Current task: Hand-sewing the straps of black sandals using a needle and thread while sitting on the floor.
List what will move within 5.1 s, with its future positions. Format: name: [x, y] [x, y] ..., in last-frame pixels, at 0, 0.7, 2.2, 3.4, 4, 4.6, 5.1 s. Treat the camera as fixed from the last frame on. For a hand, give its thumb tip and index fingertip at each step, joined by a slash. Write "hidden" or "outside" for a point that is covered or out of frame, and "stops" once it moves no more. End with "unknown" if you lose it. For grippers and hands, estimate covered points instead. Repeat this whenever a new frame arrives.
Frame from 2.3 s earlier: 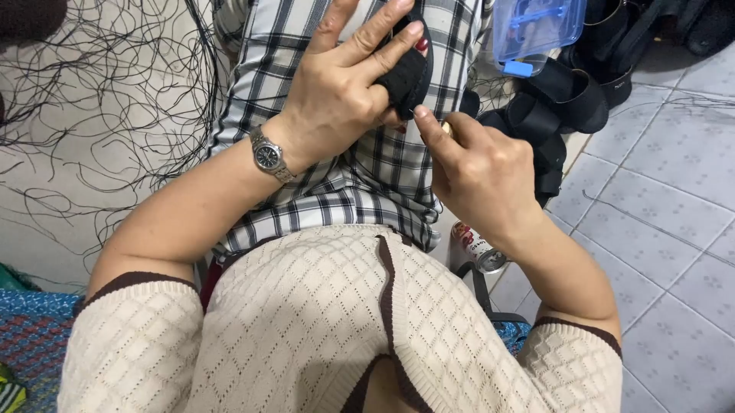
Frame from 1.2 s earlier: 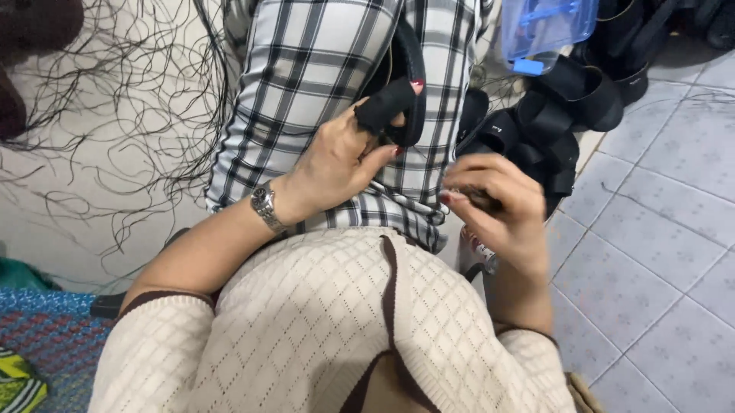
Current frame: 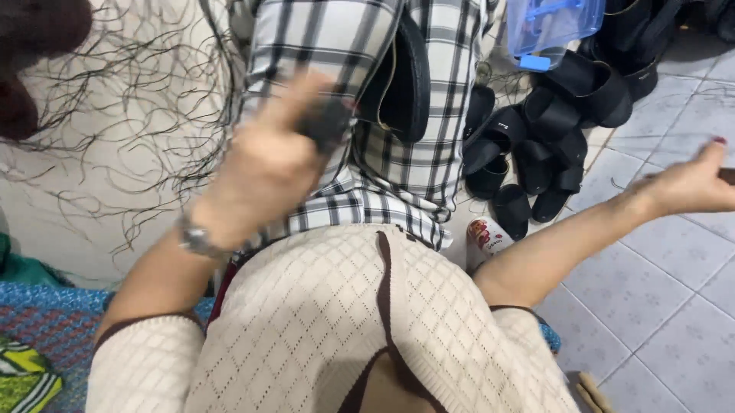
black sandal: [401, 76] [401, 76] [405, 77] [402, 79] [402, 79] [396, 96] [398, 77]
wooden-handled sewing awl: [726, 176] [457, 150] [444, 149] [445, 167] [454, 163] [474, 195] [403, 178]
black sewing thread: hidden hidden hidden hidden hidden [421, 185] [385, 171]
left hand: [339, 125]/[323, 131] [399, 105]/[364, 133] [419, 118]/[417, 92] [377, 164]/[347, 163] [389, 166]/[397, 146] [403, 164]/[391, 155] [364, 179]/[362, 174]
right hand: [722, 144]/[734, 156] [422, 133]/[422, 140] [455, 163]/[424, 132] [433, 175]/[421, 159] [464, 182]/[443, 153] [444, 199]/[446, 198] [401, 173]/[394, 167]

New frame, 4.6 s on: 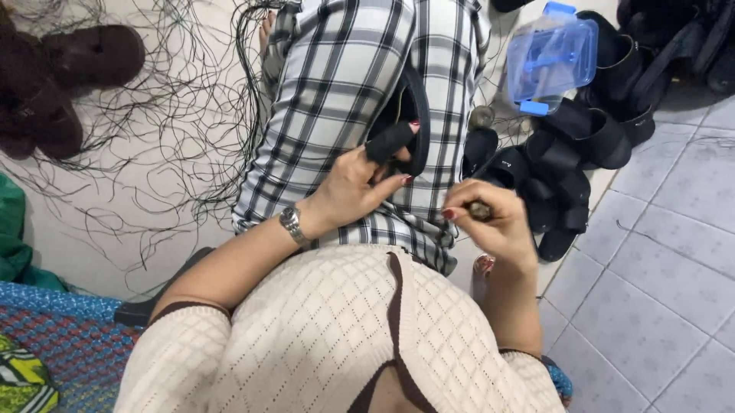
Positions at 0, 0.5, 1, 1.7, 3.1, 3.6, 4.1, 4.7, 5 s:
black sandal: [407, 115] [409, 99] [409, 99] [409, 99] [418, 103] [408, 110] [408, 110] [404, 104] [406, 104]
wooden-handled sewing awl: [478, 210] [410, 189] [627, 191] [453, 177] [450, 161] [442, 187] [453, 177] [479, 206] [448, 202]
black sewing thread: [427, 197] [394, 181] hidden hidden hidden hidden hidden [427, 194] [400, 190]
left hand: [411, 176]/[400, 168] [374, 187]/[372, 182] [306, 114]/[299, 88] [397, 142]/[378, 153] [432, 148]/[408, 130] [386, 183]/[355, 186] [397, 180]/[403, 163] [410, 171]/[404, 158] [383, 189]/[377, 182]
right hand: [449, 212]/[451, 212] [409, 185]/[403, 179] [593, 180]/[609, 169] [419, 174]/[419, 178] [449, 172]/[430, 153] [435, 185]/[427, 171] [449, 185]/[435, 165] [454, 207]/[454, 208] [438, 206]/[427, 191]

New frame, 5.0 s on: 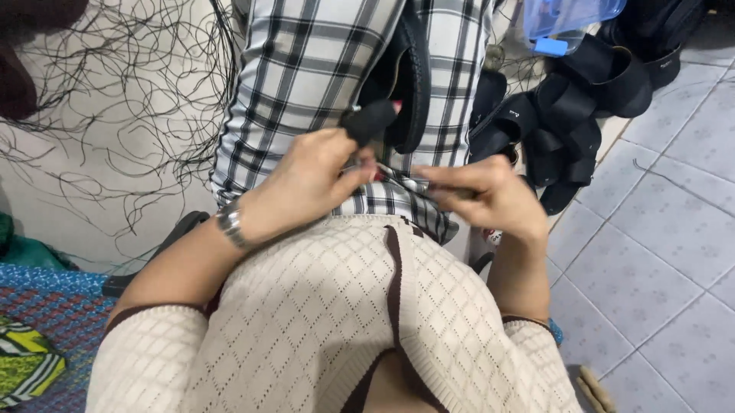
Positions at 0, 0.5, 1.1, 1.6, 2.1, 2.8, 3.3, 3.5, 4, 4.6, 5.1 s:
wooden-handled sewing awl: [448, 188] [448, 178] [448, 166] [465, 169] [458, 165] [437, 145] [439, 161] [451, 164] [470, 191] [471, 193] [403, 180]
black sewing thread: [393, 174] [650, 157] hidden hidden hidden hidden hidden hidden [417, 174] [420, 182] [380, 171]
left hand: [373, 174]/[367, 165] [116, 58]/[109, 53] [393, 127]/[361, 146] [139, 53]/[98, 62] [406, 156]/[397, 112] [420, 125]/[400, 107] [381, 167]/[392, 148] [393, 172]/[398, 159] [395, 161]/[399, 119] [401, 158]/[400, 127] [355, 172]/[352, 172]

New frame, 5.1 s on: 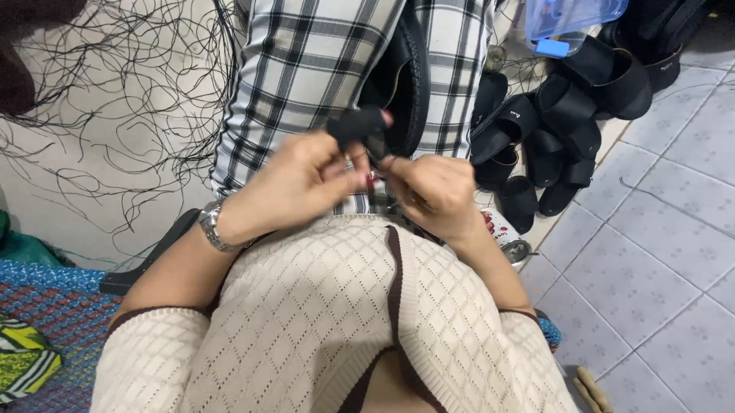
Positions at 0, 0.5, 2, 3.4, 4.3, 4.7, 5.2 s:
wooden-handled sewing awl: [400, 179] [528, 113] [449, 158] [435, 157] [454, 186] [489, 160] [607, 194]
black sewing thread: [377, 170] hidden hidden hidden [406, 175] [425, 162] hidden
left hand: [351, 171]/[348, 171] [384, 155]/[367, 126] [86, 38]/[62, 15] [379, 178]/[386, 167] [398, 157]/[398, 130] [388, 149]/[388, 130] [191, 48]/[174, 32]
right hand: [403, 171]/[397, 169] [511, 93]/[537, 55] [449, 170]/[423, 138] [432, 160]/[425, 150] [415, 199]/[426, 177] [447, 175]/[444, 177] [600, 153]/[615, 152]

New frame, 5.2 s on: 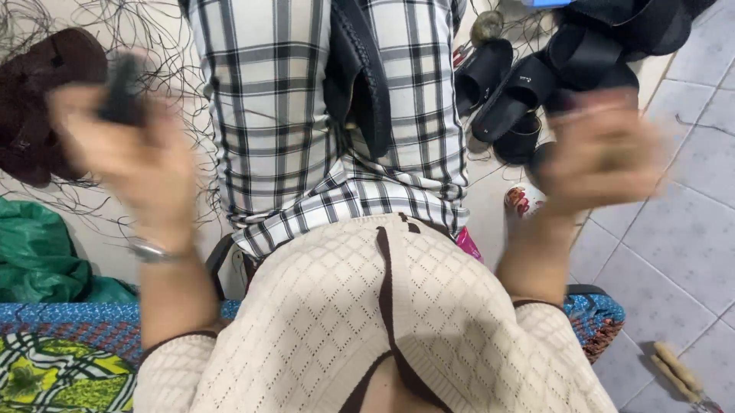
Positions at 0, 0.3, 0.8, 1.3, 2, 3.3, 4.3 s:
wooden-handled sewing awl: [614, 155] [536, 161] [440, 169] [436, 153] [443, 150] [417, 151] [492, 189]
left hand: [166, 104]/[144, 95] [347, 158]/[344, 155] [372, 139]/[356, 148] [105, 80]/[110, 104] unknown
right hand: [597, 110]/[612, 105] [449, 146]/[462, 89] [398, 160]/[397, 161] [432, 161]/[399, 133] [440, 154]/[400, 132] [412, 157]/[402, 141] [484, 195]/[449, 154]

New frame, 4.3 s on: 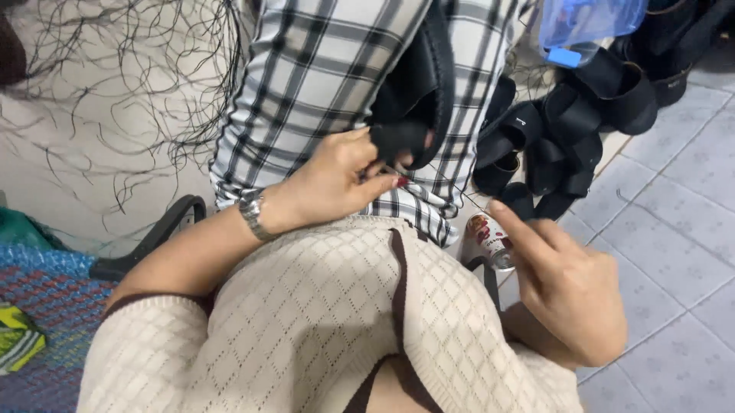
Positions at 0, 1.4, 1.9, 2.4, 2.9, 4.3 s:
wooden-handled sewing awl: [519, 229] [726, 212] [461, 187] [468, 178] [476, 169] [445, 157]
black sewing thread: hidden [668, 175] [419, 167] hidden hidden hidden
left hand: [396, 174]/[421, 143] outside/[65, 5] [412, 148]/[374, 156] [396, 153]/[377, 167] [348, 139]/[296, 99] [430, 162]/[402, 129]
right hand: [506, 233]/[488, 186] [726, 178]/[705, 188] [429, 169]/[428, 178] [424, 266]/[394, 252] [470, 179]/[439, 147] [442, 169]/[427, 150]

